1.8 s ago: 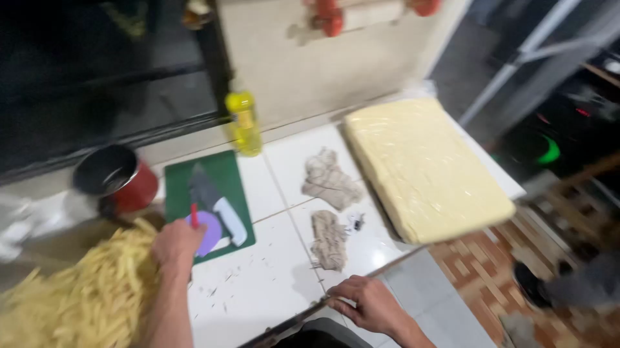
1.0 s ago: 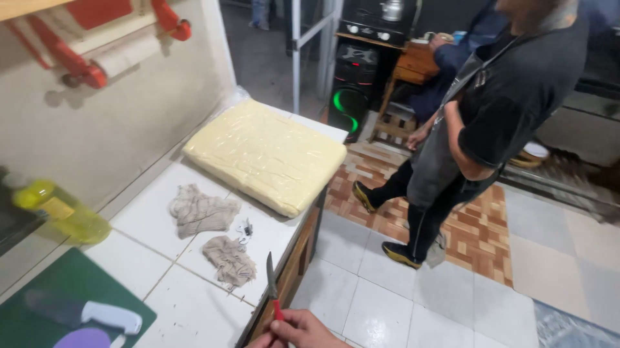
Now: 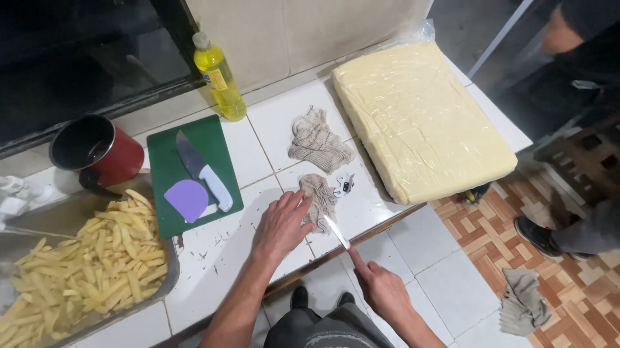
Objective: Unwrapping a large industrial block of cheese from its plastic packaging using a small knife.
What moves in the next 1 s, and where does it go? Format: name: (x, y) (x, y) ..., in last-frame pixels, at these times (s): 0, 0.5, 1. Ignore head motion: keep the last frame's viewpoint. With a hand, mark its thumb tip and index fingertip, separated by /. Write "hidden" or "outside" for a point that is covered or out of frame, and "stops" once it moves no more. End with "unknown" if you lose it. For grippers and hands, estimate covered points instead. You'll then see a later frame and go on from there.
small red-handled knife: (346, 244) (336, 216) (382, 267)
crumpled beige rag: (318, 200) (326, 201) (329, 213)
left hand: (312, 230)/(308, 197) (320, 220)/(310, 177) (314, 206)/(316, 198)
right hand: (361, 275)/(352, 249) (350, 232)/(343, 216) (399, 289)/(389, 275)

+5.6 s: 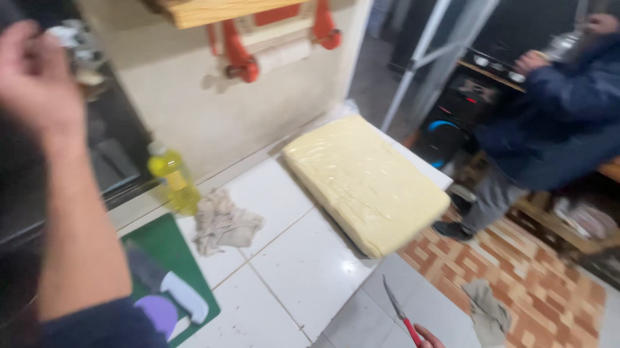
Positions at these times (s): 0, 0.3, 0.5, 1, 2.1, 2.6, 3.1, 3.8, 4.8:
small red-handled knife: hidden (465, 328) (487, 338) outside (482, 208) (452, 194) (457, 190) (459, 193) (473, 210)
large plastic-wrapped cheese block: (366, 184) (366, 184) (366, 184) (366, 184) (362, 190) (358, 188) (355, 194) (351, 192) (356, 183)

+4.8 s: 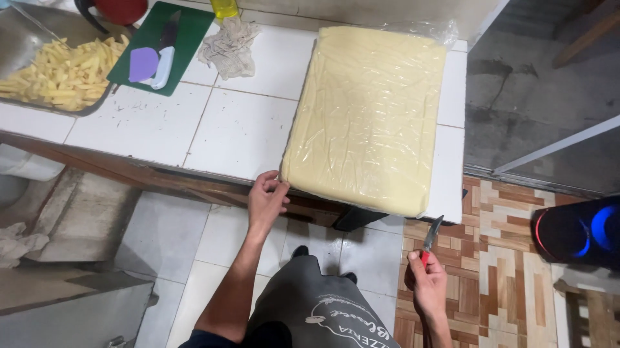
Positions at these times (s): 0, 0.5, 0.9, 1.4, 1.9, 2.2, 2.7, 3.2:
small red-handled knife: (428, 246) (436, 245) (418, 245) (401, 246) (375, 242) (375, 244) (445, 199) (362, 222)
large plastic-wrapped cheese block: (368, 118) (366, 118) (367, 117) (362, 114) (350, 112) (348, 110) (354, 119) (342, 128)
left hand: (286, 183)/(281, 176) (284, 185)/(280, 181) (286, 181)/(284, 182) (284, 175)/(286, 185) (280, 181)/(281, 190) (276, 183)/(278, 187) (281, 188)/(280, 171) (252, 147)/(254, 127)
right hand: (415, 255)/(413, 259) (421, 253)/(418, 257) (406, 253)/(404, 256) (389, 255)/(387, 259) (365, 248)/(364, 254) (366, 252)/(363, 258) (441, 202)/(444, 197) (352, 228)/(351, 223)

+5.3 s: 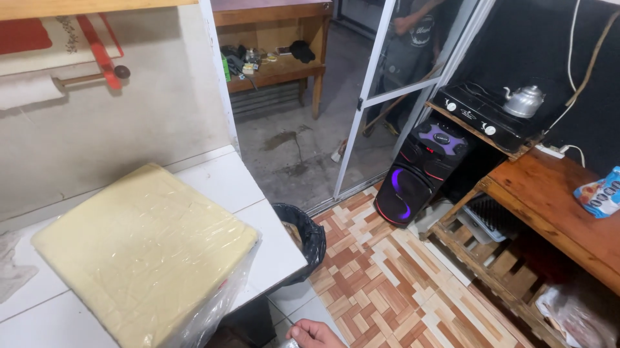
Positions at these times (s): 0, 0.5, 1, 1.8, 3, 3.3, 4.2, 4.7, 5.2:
small red-handled knife: hidden (298, 327) (286, 315) (219, 328) (210, 326) (220, 313) (201, 312) (191, 322) (148, 346)
large plastic-wrapped cheese block: hidden (150, 258) (150, 246) (126, 253) (127, 253) (134, 258) (131, 251) (124, 254) (116, 264)
right hand: (294, 329)/(290, 340) (308, 336)/(306, 344) (298, 328)/(293, 332) outside (198, 344)/outside (206, 331)/(216, 341) (208, 313)/(210, 304) (199, 317)/(195, 312) (156, 346)/(153, 339)

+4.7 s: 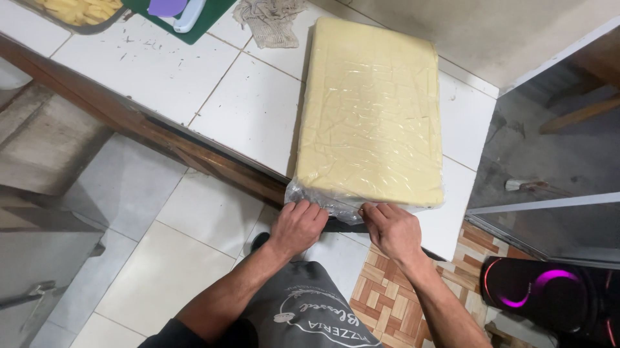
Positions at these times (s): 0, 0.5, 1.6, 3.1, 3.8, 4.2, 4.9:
small red-handled knife: (358, 210) (330, 195) (323, 194) (312, 192) (375, 183) (407, 226) (337, 205)
large plastic-wrapped cheese block: (373, 114) (364, 116) (346, 109) (349, 113) (346, 109) (366, 113) (372, 122)
left hand: (316, 216)/(316, 221) (311, 214)/(309, 217) (291, 201)/(287, 209) (288, 211)/(282, 222) (287, 208)/(280, 200) (313, 229)/(315, 205) (312, 223)/(316, 212)
right hand: (366, 214)/(367, 208) (334, 201)/(338, 195) (328, 203)/(337, 194) (314, 198)/(317, 192) (375, 200)/(374, 197) (407, 245)/(406, 236) (358, 217)/(341, 204)

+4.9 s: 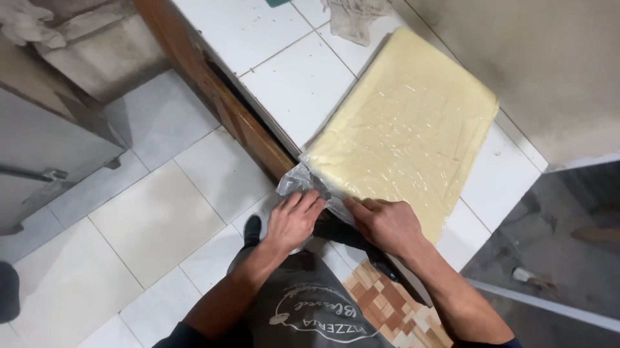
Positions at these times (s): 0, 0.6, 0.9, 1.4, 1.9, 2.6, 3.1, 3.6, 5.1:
small red-handled knife: (343, 200) (405, 252) (347, 212) (338, 209) (418, 251) (440, 263) (426, 243) (495, 287) (441, 300)
large plastic-wrapped cheese block: (405, 135) (405, 150) (388, 143) (392, 153) (407, 152) (424, 160) (428, 146) (439, 153) (449, 161)
left hand: (313, 210)/(320, 201) (334, 222)/(327, 207) (329, 213)/(325, 207) (324, 221)/(325, 214) (368, 240)/(353, 222) (377, 256)/(373, 251) (393, 256)/(397, 252) (411, 267)/(412, 257) (441, 242)/(440, 242)
right hand: (359, 219)/(347, 201) (421, 275)/(409, 251) (364, 234)/(352, 211) (355, 229)/(344, 208) (439, 274)/(426, 251) (464, 288)/(443, 259) (444, 265)/(432, 245) (514, 311)/(504, 288) (455, 319)/(442, 316)

